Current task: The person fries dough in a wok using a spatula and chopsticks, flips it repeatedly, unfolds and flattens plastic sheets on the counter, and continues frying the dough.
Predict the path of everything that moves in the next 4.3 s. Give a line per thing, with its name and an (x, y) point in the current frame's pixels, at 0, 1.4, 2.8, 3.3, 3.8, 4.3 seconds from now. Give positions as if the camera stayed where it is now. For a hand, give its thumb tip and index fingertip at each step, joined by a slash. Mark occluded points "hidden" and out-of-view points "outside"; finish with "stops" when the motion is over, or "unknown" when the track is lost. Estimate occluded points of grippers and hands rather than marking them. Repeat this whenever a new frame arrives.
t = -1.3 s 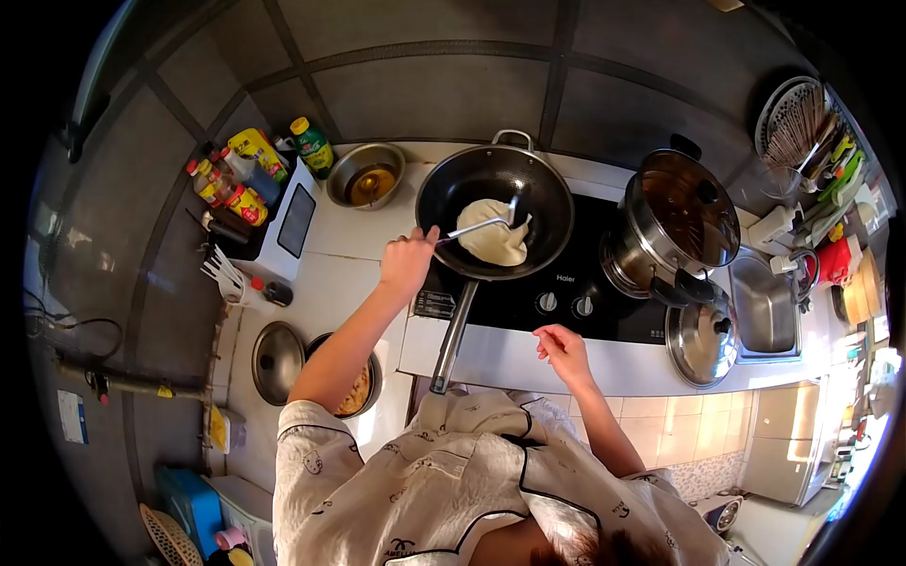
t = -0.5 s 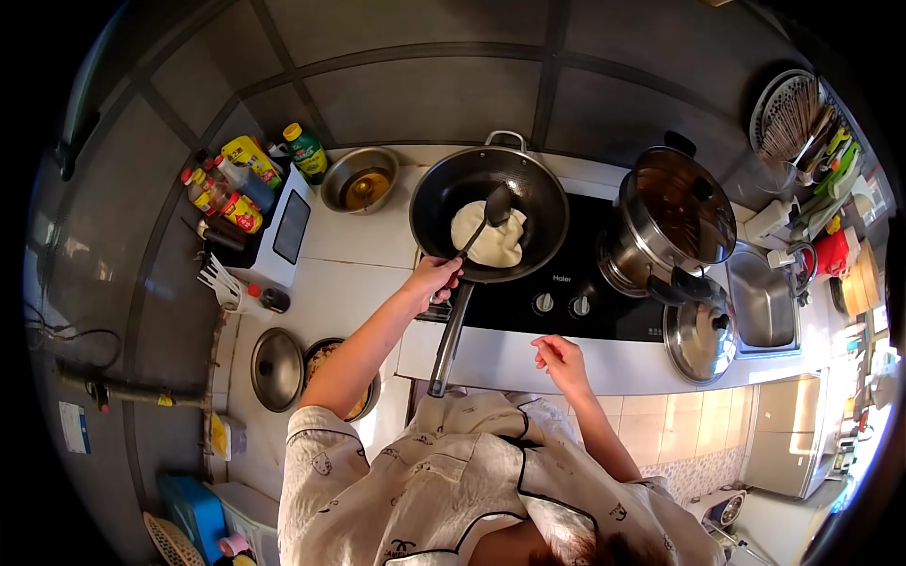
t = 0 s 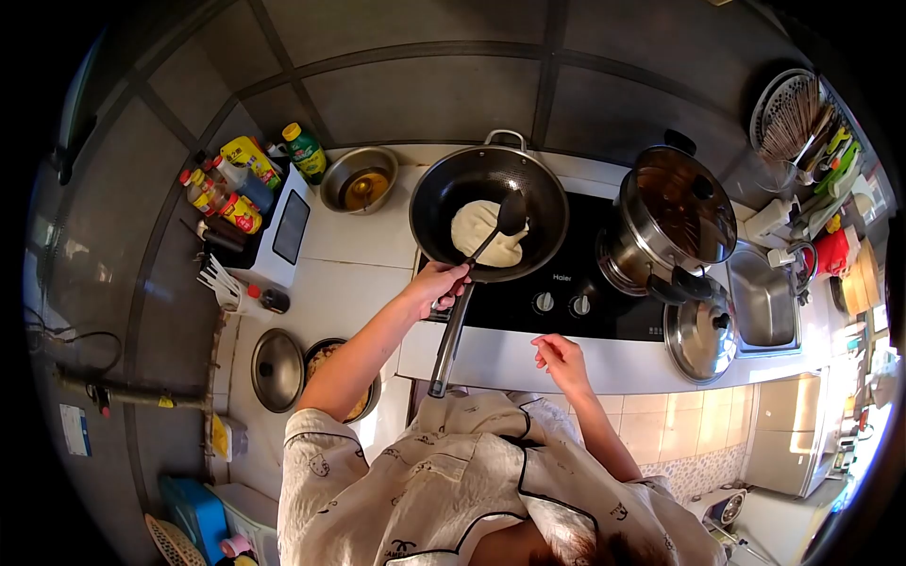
metal spatula with dark red handle: (490, 238) (480, 238) (471, 232) (468, 225) (478, 242) (470, 237)
left hand: (468, 265)/(467, 282) (459, 272)/(454, 285) (436, 267)/(434, 263) (443, 263)/(441, 260) (446, 280)/(447, 276) (442, 273)/(439, 273)

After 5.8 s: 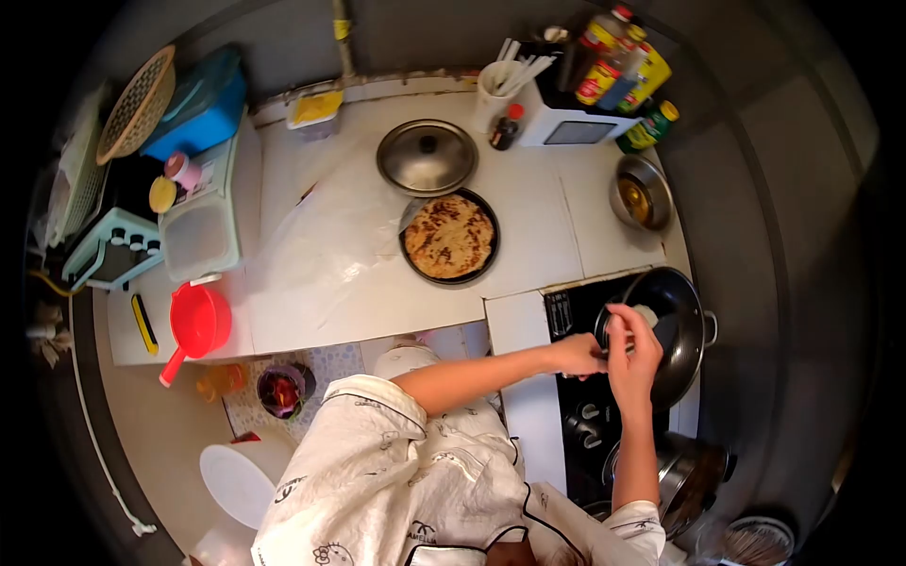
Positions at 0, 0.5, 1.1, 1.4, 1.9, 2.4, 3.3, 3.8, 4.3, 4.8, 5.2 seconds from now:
metal spatula with dark red handle: (623, 354) (608, 338) (633, 372) (637, 369) (640, 376) (643, 380) (656, 346) (668, 350) (662, 317) (672, 315) (661, 321)
pale raw dough flatbread: (644, 316) (644, 316) (644, 316) (644, 316) (644, 316) (644, 316) (644, 316) (644, 316) (644, 316) (643, 343) (638, 345)
pair of wooden chopsticks: (317, 183) (317, 183) (317, 183) (317, 183) (340, 163) (292, 169) (660, 367) (656, 374) (652, 391) (639, 369) (651, 366)
left hand: (608, 367)/(597, 372) (606, 338)/(590, 359) (482, 226)/(485, 215) (298, 192)/(300, 187) (312, 199)/(312, 192) (269, 199)/(273, 186) (624, 383)/(610, 394) (633, 394)/(621, 381) (622, 327)/(637, 314) (646, 308)/(647, 305) (649, 309)/(648, 303)
right hand: (615, 322)/(611, 313) (619, 301)/(608, 300) (630, 366)/(622, 366) (636, 366)/(629, 365) (633, 377)/(626, 376) (633, 394)/(624, 386) (607, 383)/(614, 372) (644, 378)/(654, 367) (652, 388)/(655, 385) (639, 365)/(641, 362) (655, 369)/(653, 364)

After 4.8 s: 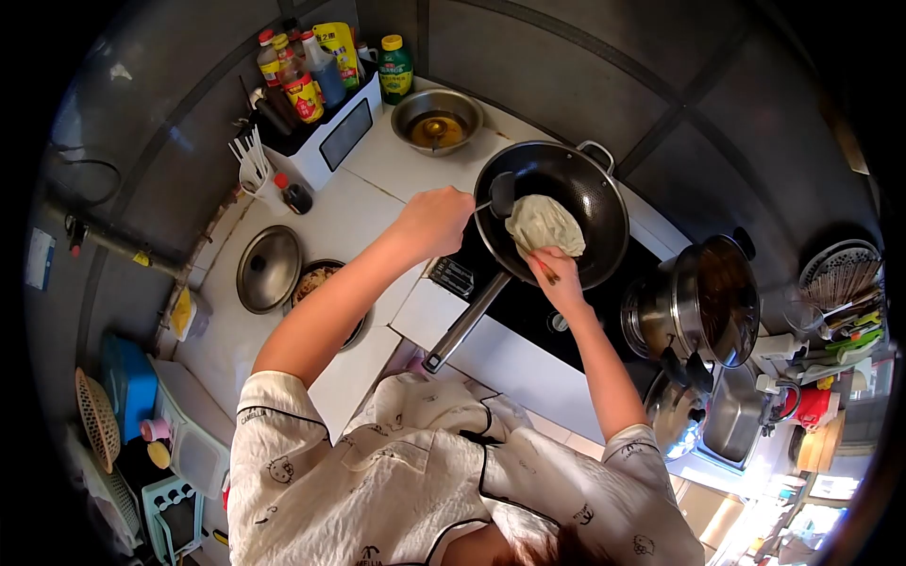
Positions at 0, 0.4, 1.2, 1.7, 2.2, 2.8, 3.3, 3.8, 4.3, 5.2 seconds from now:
metal spatula with dark red handle: (484, 205) (487, 218) (487, 203) (477, 196) (484, 226) (498, 235) (489, 224) (489, 231) (522, 235) (515, 231)
pair of wooden chopsticks: (538, 262) (557, 245) (554, 223) (605, 256) (589, 254) (601, 255) (584, 267) (588, 273) (593, 259) (581, 280)
left hand: (450, 228)/(451, 223) (461, 223)/(459, 217) (458, 210)/(463, 208) (428, 202)/(433, 198) (439, 234)/(443, 233) (457, 228)/(457, 225) (442, 230)/(447, 226) (443, 239)/(450, 235) (478, 254)/(480, 249) (466, 253)/(467, 247)
right hand: (532, 260)/(533, 255) (560, 244)/(557, 241) (555, 220)/(555, 220) (621, 248)/(617, 252) (592, 260)/(592, 253) (607, 262)/(606, 255) (591, 269)/(590, 264) (591, 275)/(590, 270) (598, 262)/(597, 257) (582, 287)/(581, 279)

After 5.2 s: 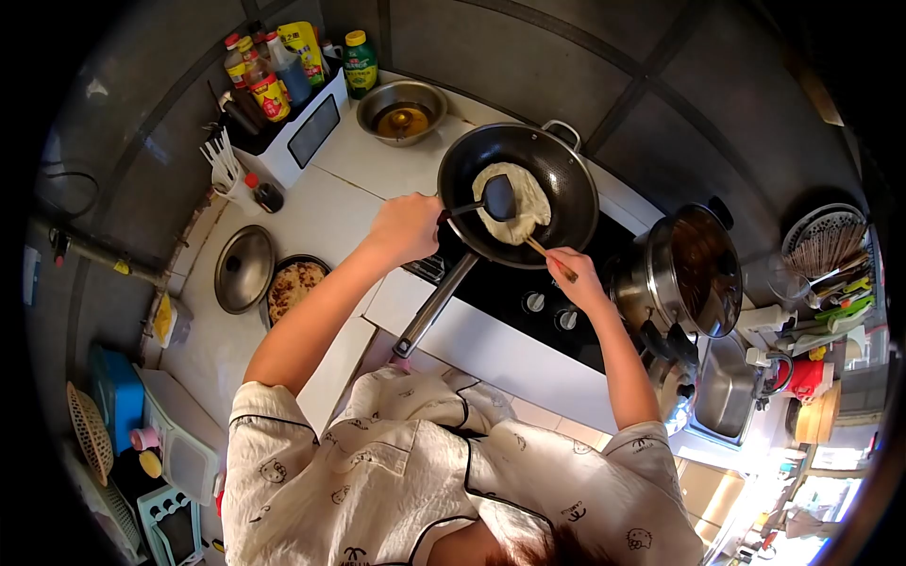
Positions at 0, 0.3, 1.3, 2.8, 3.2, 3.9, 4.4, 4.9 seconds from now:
metal spatula with dark red handle: (474, 207) (462, 203) (448, 203) (456, 202) (453, 202) (432, 179) (435, 182) (444, 206)
pair of wooden chopsticks: (548, 255) (558, 240) (560, 227) (550, 236) (538, 238) (538, 232) (528, 242) (562, 234)
left hand: (426, 232)/(427, 227) (413, 230)/(414, 225) (403, 223)/(405, 219) (413, 205)/(418, 203) (409, 205)/(414, 203) (389, 196)/(397, 189) (392, 201)/(396, 197) (405, 212)/(404, 208)
right hand: (550, 261)/(549, 254) (566, 245)/(564, 240) (565, 234)/(563, 225) (557, 244)/(552, 234) (544, 247)/(542, 239) (540, 235)/(540, 229) (519, 237)/(519, 232) (566, 240)/(565, 233)

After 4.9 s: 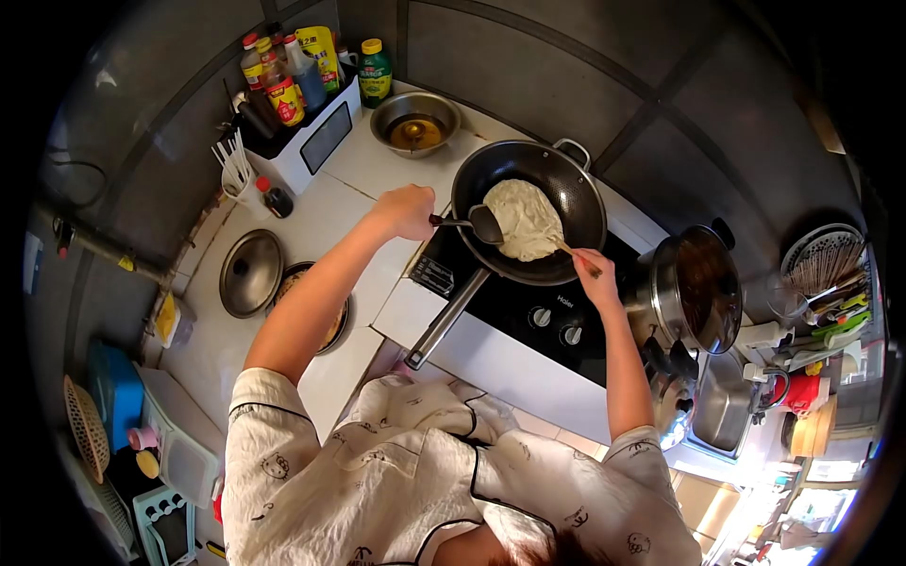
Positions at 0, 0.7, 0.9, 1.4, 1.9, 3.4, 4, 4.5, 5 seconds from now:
metal spatula with dark red handle: (462, 222) (462, 210) (465, 215) (470, 222) (498, 244) (570, 257) (568, 253) (555, 261) (539, 252)
pair of wooden chopsticks: (572, 252) (578, 234) (574, 244) (578, 234) (430, 290) (271, 379) stops
left hand: (423, 226)/(422, 222) (421, 213)/(423, 211) (429, 221)/(427, 211) (438, 259)/(438, 254) (472, 290)/(483, 290) (285, 385)/(283, 396) (287, 343)/(285, 340) (419, 312)/(424, 313) (385, 324)/(392, 328)
right hand: (576, 258)/(575, 252) (582, 239)/(581, 233) (570, 243)/(569, 238) (602, 250)/(593, 242) (469, 334)/(475, 318) (575, 313)/(580, 304) (601, 305)/(603, 288) (588, 315)/(591, 290) (583, 297)/(581, 272)

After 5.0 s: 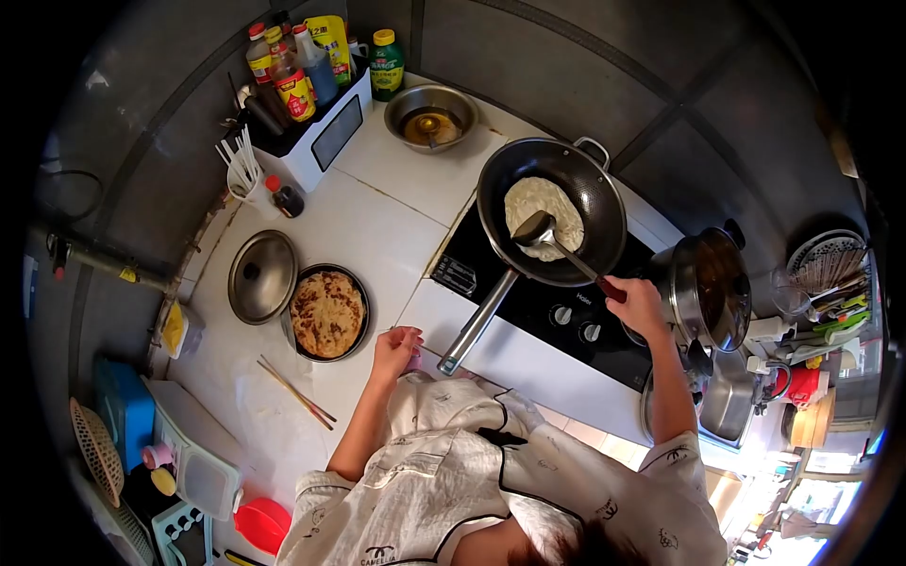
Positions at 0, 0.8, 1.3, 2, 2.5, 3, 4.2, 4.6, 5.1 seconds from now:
metal spatula with dark red handle: (571, 256) (595, 223) (596, 234) (563, 213) (595, 218) (608, 251) (583, 204) (599, 238) (602, 249)
right hand: (613, 301)/(611, 277) (629, 260)/(625, 239) (646, 274)/(639, 251) (608, 248)/(602, 230) (639, 255)/(634, 237) (661, 287)/(654, 267) (624, 236)/(620, 218) (643, 272)/(639, 255) (650, 292)/(644, 275)

